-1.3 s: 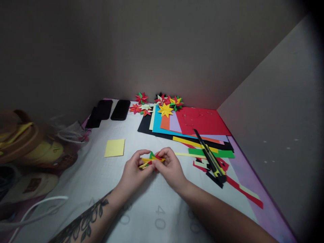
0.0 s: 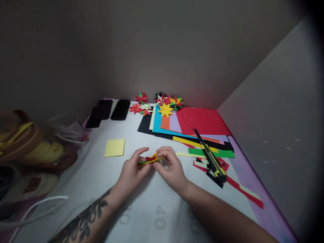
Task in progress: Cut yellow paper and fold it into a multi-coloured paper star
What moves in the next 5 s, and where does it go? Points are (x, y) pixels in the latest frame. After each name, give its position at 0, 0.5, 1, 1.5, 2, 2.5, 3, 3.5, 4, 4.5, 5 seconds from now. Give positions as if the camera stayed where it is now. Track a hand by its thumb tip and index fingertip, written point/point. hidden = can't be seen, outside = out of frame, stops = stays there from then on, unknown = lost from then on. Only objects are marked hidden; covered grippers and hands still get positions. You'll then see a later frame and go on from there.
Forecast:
right hand: (156, 162)/(157, 158) (155, 163)/(152, 164) (157, 161)/(154, 166) (154, 162)/(154, 164) (157, 162)/(153, 167) (157, 159)/(161, 152) (156, 159)/(160, 150) (156, 162)/(157, 163) (155, 163)/(154, 164) (156, 163)/(151, 162) (156, 163)/(153, 162)

